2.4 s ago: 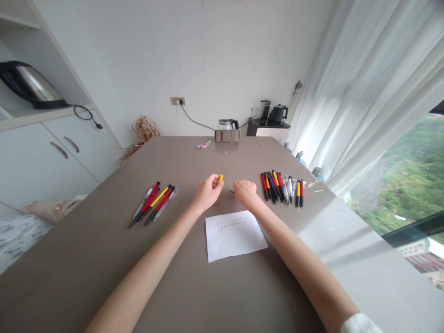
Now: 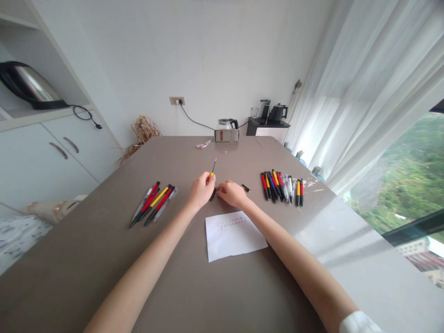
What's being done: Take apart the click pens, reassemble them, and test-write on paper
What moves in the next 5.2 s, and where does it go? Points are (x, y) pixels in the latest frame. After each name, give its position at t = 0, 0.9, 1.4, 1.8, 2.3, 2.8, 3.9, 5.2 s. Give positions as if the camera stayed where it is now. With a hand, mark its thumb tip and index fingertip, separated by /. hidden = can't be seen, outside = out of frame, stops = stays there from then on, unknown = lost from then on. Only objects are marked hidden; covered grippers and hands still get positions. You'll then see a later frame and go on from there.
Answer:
yellow click pen barrel: (210, 179) (209, 188) (210, 191) (214, 186) (221, 188) (220, 187) (220, 187) (212, 182)
thin ink refill: (214, 166) (209, 173) (212, 174) (217, 174) (227, 179) (226, 178) (225, 177) (218, 173)
black pen grip with tip: (213, 194) hidden hidden hidden hidden hidden hidden (225, 175)
left hand: (214, 177)/(216, 181) (211, 182)/(212, 189) (213, 183)/(214, 189) (217, 185)/(217, 190) (224, 190)/(222, 192) (224, 189)/(222, 191) (223, 187)/(223, 189) (215, 182)/(217, 183)
right hand: (218, 192)/(218, 191) (219, 194)/(221, 193) (221, 192)/(222, 193) (233, 167)/(231, 170) (238, 161)/(236, 165) (237, 162)/(234, 166) (234, 164)/(233, 168) (226, 182)/(227, 182)

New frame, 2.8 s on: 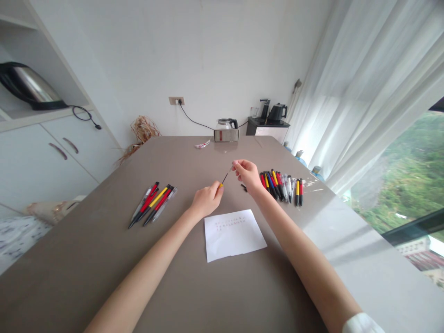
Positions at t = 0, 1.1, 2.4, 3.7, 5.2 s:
yellow click pen barrel: (219, 187) (218, 187) (211, 182) stops
thin ink refill: (225, 178) (224, 177) (216, 173) hidden hidden
left hand: (223, 189)/(221, 191) (221, 187)/(221, 189) (214, 182)/(216, 183) (218, 185)/(216, 184) (217, 184)/(216, 184)
right hand: (236, 162)/(233, 166) (233, 164)/(232, 168) (225, 182)/(226, 182) (222, 178)/(223, 180) (226, 173)/(228, 178)

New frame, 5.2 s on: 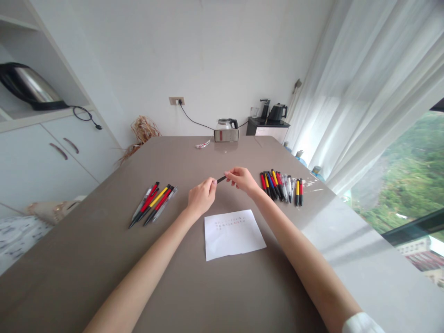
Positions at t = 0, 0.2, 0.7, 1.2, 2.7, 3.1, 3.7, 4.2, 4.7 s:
black pen grip with tip: (221, 179) (223, 181) (220, 180) (219, 180) (224, 180) (202, 169) (195, 172) stops
black pen clicker cap: hidden hidden hidden hidden (246, 190) (243, 187) (237, 188) (229, 186) (228, 186)
left hand: (217, 184)/(216, 184) (220, 186)/(217, 183) (218, 186)/(217, 184) (216, 185)/(215, 185) (218, 188)/(219, 184) (209, 177)/(208, 176) (206, 176)/(201, 174) stops
right hand: (226, 173)/(228, 178) (227, 172)/(231, 181) (226, 178)/(228, 183) (225, 178)/(224, 178) (230, 172)/(234, 186) (247, 192)/(246, 188) (242, 192)/(242, 189) (230, 190)/(227, 189) (230, 190)/(226, 188)

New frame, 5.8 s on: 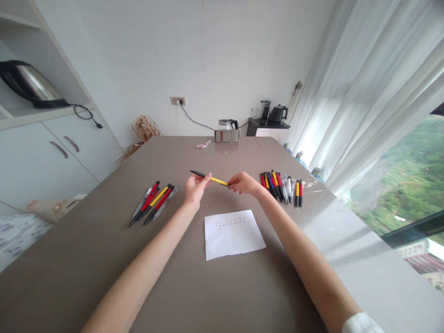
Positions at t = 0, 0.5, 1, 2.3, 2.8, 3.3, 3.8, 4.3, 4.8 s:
yellow click pen barrel: (217, 180) (217, 181) (214, 181) (220, 179) (220, 179) (214, 173) (231, 168) (268, 162) (264, 190)
black pen grip with tip: (198, 173) (198, 173) (195, 171) (198, 172) (199, 173) (196, 171) (211, 174) (237, 153) (243, 194)
black pen clicker cap: (230, 184) (230, 185) (227, 185) (233, 185) (233, 184) (228, 174) (246, 163) (280, 166) (286, 185)
left hand: (211, 175)/(206, 177) (211, 178)/(206, 173) (207, 174)/(202, 175) (212, 178)/(207, 173) (213, 178)/(208, 173) (205, 173)/(207, 171) (217, 174)/(222, 168) (265, 209)/(255, 185) (263, 297)/(248, 248)
right hand: (231, 189)/(227, 187) (231, 189)/(227, 186) (229, 188)/(224, 188) (233, 185)/(230, 185) (234, 183)/(230, 184) (234, 174)/(231, 174) (230, 162)/(224, 168) (249, 152)/(243, 151) (233, 194)/(239, 195)

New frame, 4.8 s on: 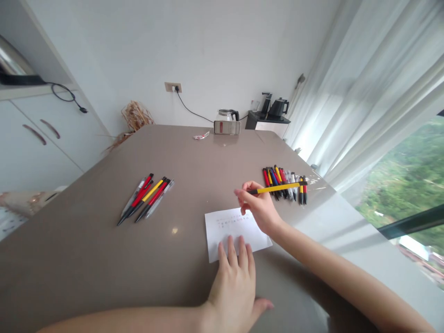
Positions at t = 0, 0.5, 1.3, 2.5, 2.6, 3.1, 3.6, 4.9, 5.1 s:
yellow click pen barrel: (275, 188) (252, 208) (250, 205) (251, 204) (251, 204) (250, 204) (250, 204) (249, 206) (264, 198)
black pen grip with tip: (250, 191) (233, 219) (233, 218) (234, 217) (234, 217) (234, 217) (234, 217) (234, 218) (242, 208)
black pen clicker cap: (302, 183) (270, 197) (265, 193) (266, 192) (266, 192) (266, 192) (265, 192) (262, 192) (280, 191)
right hand: (239, 191)/(245, 192) (226, 216)/(234, 223) (229, 216)/(235, 221) (230, 217)/(236, 221) (230, 217)/(236, 221) (230, 217)/(235, 221) (231, 217)/(237, 221) (231, 219)/(236, 222) (235, 204)/(242, 212)

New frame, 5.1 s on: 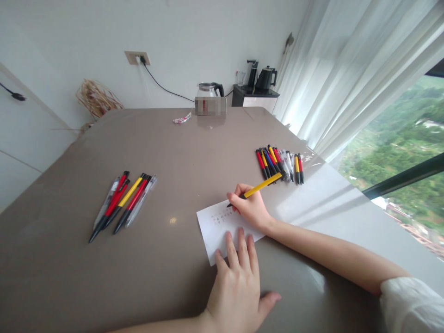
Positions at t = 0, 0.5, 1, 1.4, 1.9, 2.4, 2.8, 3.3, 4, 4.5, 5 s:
yellow click pen barrel: (262, 186) (271, 194) (249, 171) (236, 165) (227, 167) (226, 167) (225, 168) (246, 154) hidden hidden hidden
black pen grip with tip: (238, 199) (246, 181) (241, 188) (237, 195) (234, 201) (235, 200) (233, 199) (256, 176) hidden hidden hidden
black pen clicker cap: (280, 176) (292, 204) (250, 154) (236, 143) (222, 147) (219, 146) (220, 146) (238, 139) hidden hidden hidden
left hand: (277, 290)/(253, 239) (287, 300)/(262, 239) (254, 181)/(256, 148) (246, 172)/(237, 141) (238, 168)/(224, 145) (235, 167)/(220, 145) (235, 169)/(218, 144) (225, 161)/(212, 147) (218, 160)/(211, 152) (153, 148)/(151, 148) (148, 188)/(134, 187)
right hand: (230, 196)/(239, 203) (238, 179)/(238, 182) (232, 205)/(238, 214) (228, 200)/(230, 204) (230, 194)/(229, 198) (232, 191)/(232, 200) (230, 193)/(230, 193) (253, 172)/(257, 174) (281, 164)/(285, 165) (279, 163)/(285, 163) (255, 166)/(264, 169)

